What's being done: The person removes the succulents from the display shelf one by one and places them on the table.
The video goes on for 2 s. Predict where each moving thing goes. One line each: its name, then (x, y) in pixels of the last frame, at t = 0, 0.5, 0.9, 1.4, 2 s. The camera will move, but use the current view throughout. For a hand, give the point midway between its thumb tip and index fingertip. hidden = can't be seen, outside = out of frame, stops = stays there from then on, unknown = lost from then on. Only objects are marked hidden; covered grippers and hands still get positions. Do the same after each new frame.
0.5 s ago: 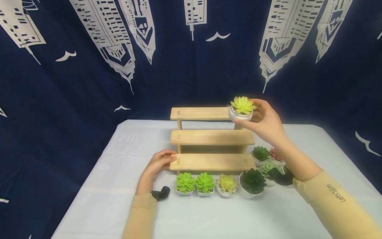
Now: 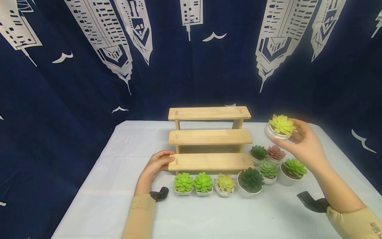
yellow-green succulent in white pot: (280, 127) (313, 150) (328, 162) (320, 173) (317, 174)
right hand: (285, 129) (318, 151) (336, 163) (329, 174) (325, 176)

